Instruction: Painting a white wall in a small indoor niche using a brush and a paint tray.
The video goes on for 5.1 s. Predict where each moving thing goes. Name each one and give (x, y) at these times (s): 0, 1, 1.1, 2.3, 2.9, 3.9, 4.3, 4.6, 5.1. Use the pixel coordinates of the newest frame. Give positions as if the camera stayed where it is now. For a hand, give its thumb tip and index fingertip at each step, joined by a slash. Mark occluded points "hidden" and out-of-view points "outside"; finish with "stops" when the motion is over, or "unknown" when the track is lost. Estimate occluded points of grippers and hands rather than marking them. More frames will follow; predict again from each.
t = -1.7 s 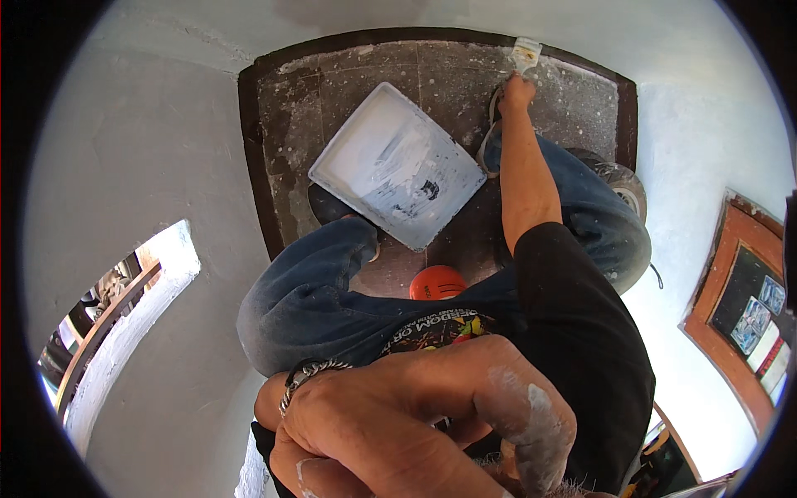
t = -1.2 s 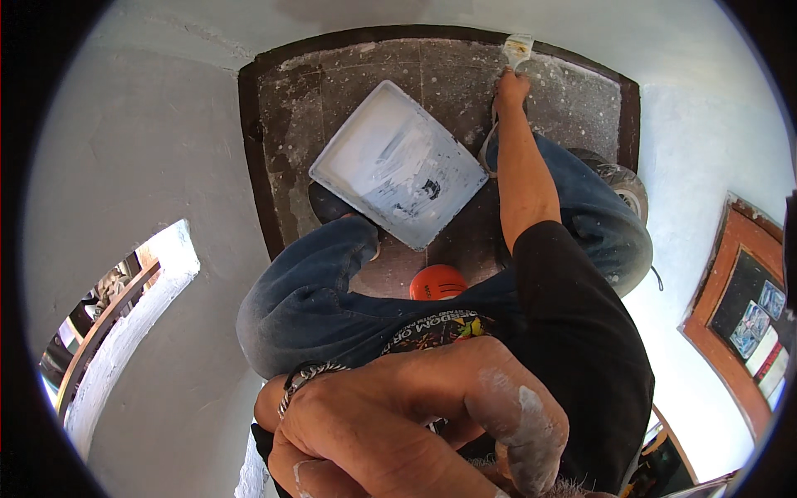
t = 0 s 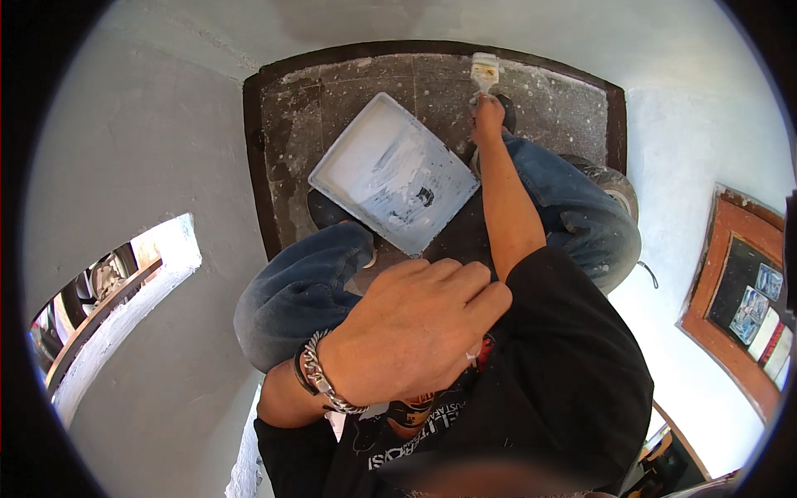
paint-covered flat paintbrush: (484, 76) (484, 68) (485, 67) (467, 65) (446, 55) (451, 59) (434, 55) (413, 41) (426, 16)
left hand: (464, 336)/(492, 304) (454, 328)/(480, 287) (454, 328)/(480, 287) (445, 307)/(460, 281) (446, 305)/(454, 289) (447, 317)/(456, 300) (445, 311)/(454, 293) (446, 306)/(454, 289) (451, 310)/(462, 292)
right hand: (478, 93)/(476, 93) (473, 79)/(471, 81) (475, 77)/(474, 80) (463, 77)/(461, 80) (438, 64)/(437, 68) (451, 74)/(446, 76) (427, 67)/(426, 72) (412, 49)/(411, 55) (429, 44)/(428, 44)

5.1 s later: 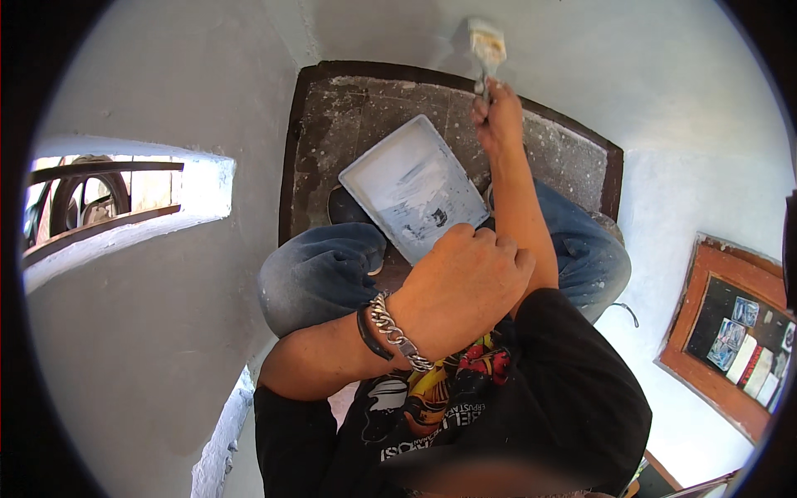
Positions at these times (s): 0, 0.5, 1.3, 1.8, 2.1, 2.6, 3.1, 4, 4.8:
paint-covered flat paintbrush: (488, 56) (461, 59) (477, 89) (455, 85) (453, 57) (416, 73) (431, 65) (450, 92) (559, 44)
left hand: (490, 287)/(503, 269) (495, 280)/(515, 252) (496, 276)/(510, 253) (492, 279)/(504, 256) (483, 276)/(491, 258) (489, 266)/(492, 253) (494, 266)/(495, 254) (475, 279)/(490, 257) (527, 262)/(537, 248)
right hand: (486, 79)/(484, 80) (443, 75)/(439, 76) (478, 97)/(476, 99) (458, 91)/(454, 92) (452, 78)/(450, 80) (420, 82)/(418, 84) (429, 78)/(427, 82) (450, 111)/(447, 111) (556, 74)/(547, 72)

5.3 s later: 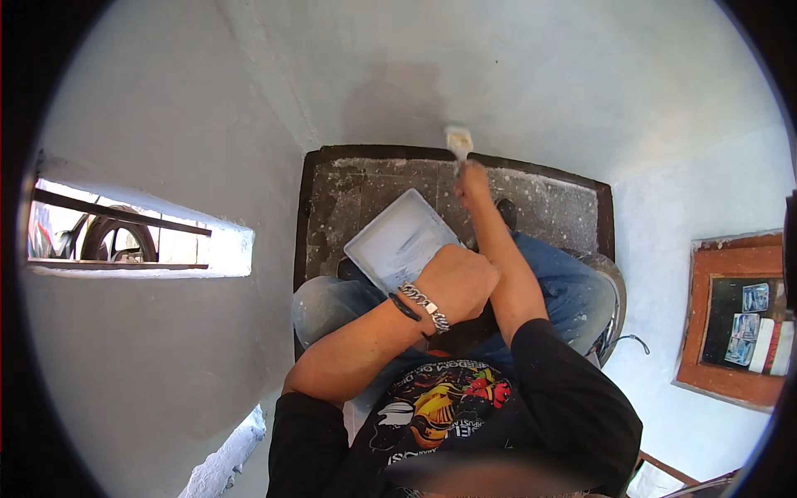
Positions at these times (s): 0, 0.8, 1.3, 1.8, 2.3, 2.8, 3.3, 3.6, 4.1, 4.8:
paint-covered flat paintbrush: (461, 146) (427, 237) (420, 254) (414, 265) (431, 260) (430, 253) (429, 248) (433, 258) (438, 254) (427, 125)
left hand: (477, 286)/(478, 276) (360, 172)/(356, 157) (352, 177)/(343, 168) (324, 187)/(314, 176) (323, 165)/(314, 152) (325, 170)/(314, 155) (324, 181)/(315, 176) (344, 189)/(333, 180) (342, 185)/(328, 177) (351, 181)/(338, 170)
right hand: (463, 154)/(458, 158) (443, 248)/(442, 237) (425, 282)/(422, 263) (432, 268)/(427, 258) (447, 259)/(452, 261) (441, 262)/(448, 260) (432, 267)/(444, 251) (442, 264)/(441, 262) (443, 264)/(452, 254) (429, 145)/(432, 149)

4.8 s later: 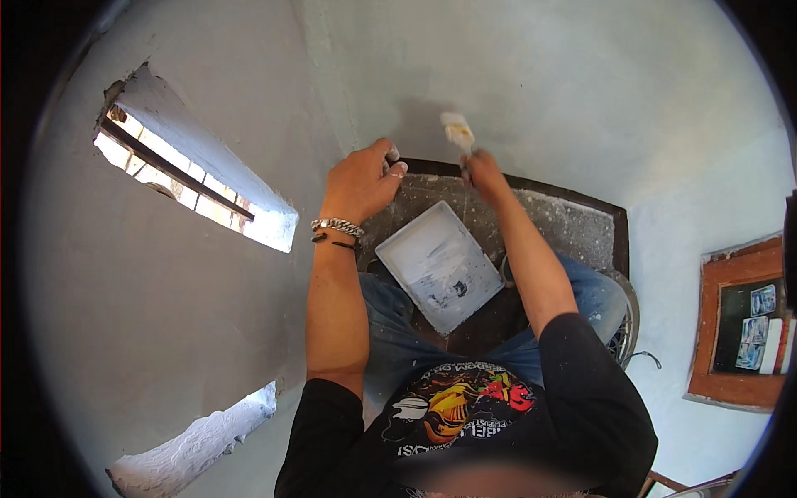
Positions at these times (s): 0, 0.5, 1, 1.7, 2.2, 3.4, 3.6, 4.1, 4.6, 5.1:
paint-covered flat paintbrush: (461, 137) (466, 124) (463, 121) (453, 123) (433, 65) (402, 44) outside outside outside outside
left hand: (400, 167)/(388, 159) (400, 166)/(389, 157) (401, 168)/(391, 158) (410, 179)/(397, 174) (395, 184)/(384, 179) (402, 192)/(393, 183) (401, 190)/(391, 182) (408, 195)/(399, 186) stops
right hand: (462, 154)/(464, 158) (461, 130)/(463, 135) (464, 132)/(466, 136) (452, 131)/(452, 134) (439, 88)/(439, 92) (406, 45)/(400, 44) outside outside outside (396, 17)/(401, 17)

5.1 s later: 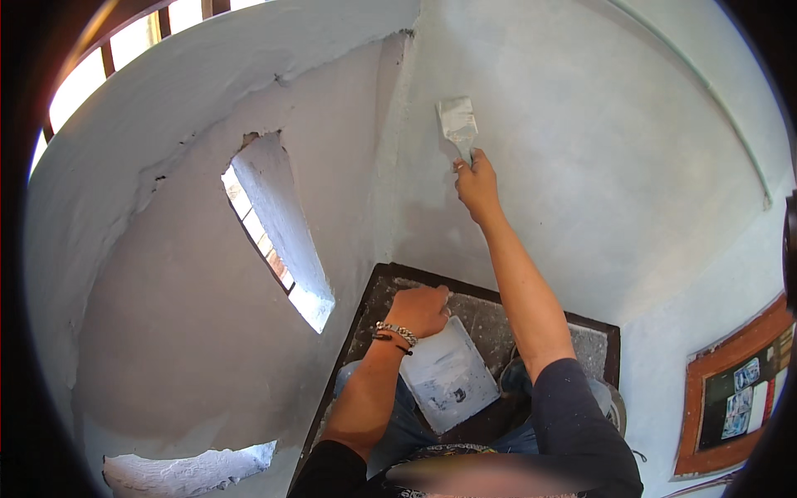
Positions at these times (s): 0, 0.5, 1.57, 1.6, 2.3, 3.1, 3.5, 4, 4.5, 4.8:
paint-covered flat paintbrush: (461, 129) (443, 62) outside outside (455, 3) (467, 12) outside (470, 19) (471, 63) (447, 213)
left hand: (446, 309)/(439, 300) (446, 309)/(437, 299) (448, 314)/(441, 304) (447, 313)/(441, 304) (452, 315)/(446, 305) (457, 318)/(454, 309) (459, 321)/(453, 311) (459, 323)/(456, 317) (464, 329)/(460, 321) (446, 313)/(442, 311)
right hand: (461, 149)/(464, 149) (447, 80)/(453, 83) (481, 12)/(490, 5) (481, 6)/outside (476, 17)/(480, 16) (463, 35)/(466, 42) (454, 10)/(460, 15) (464, 46)/(466, 53) (469, 91)/(470, 103) (445, 231)/(447, 237)

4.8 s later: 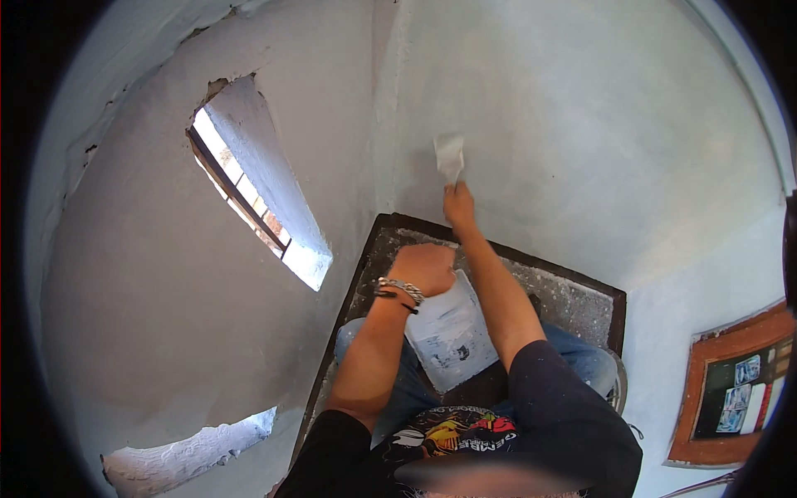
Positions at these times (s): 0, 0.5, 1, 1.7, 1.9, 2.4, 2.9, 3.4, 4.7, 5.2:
paint-covered flat paintbrush: (451, 163) (468, 55) (450, 203) (511, 163) (480, 221) (536, 154) (475, 244) (474, 128) (506, 177) (525, 187)
left hand: (448, 269)/(444, 266) (430, 254)/(425, 252) (434, 251)/(428, 249) (442, 257)/(435, 253) (451, 267)/(443, 261) (451, 269)/(444, 262) (448, 267)/(441, 262) (435, 265)/(427, 263) (446, 263)/(438, 259) (447, 263)/(440, 259)
right hand: (448, 182)/(451, 188) (471, 71)/(465, 76) (447, 210)/(445, 217) (506, 188)/(504, 193) (477, 233)/(476, 239) (536, 172)/(528, 176) (477, 250)/(473, 257) (463, 152)/(458, 160) (511, 200)/(513, 208) (526, 206)/(521, 215)

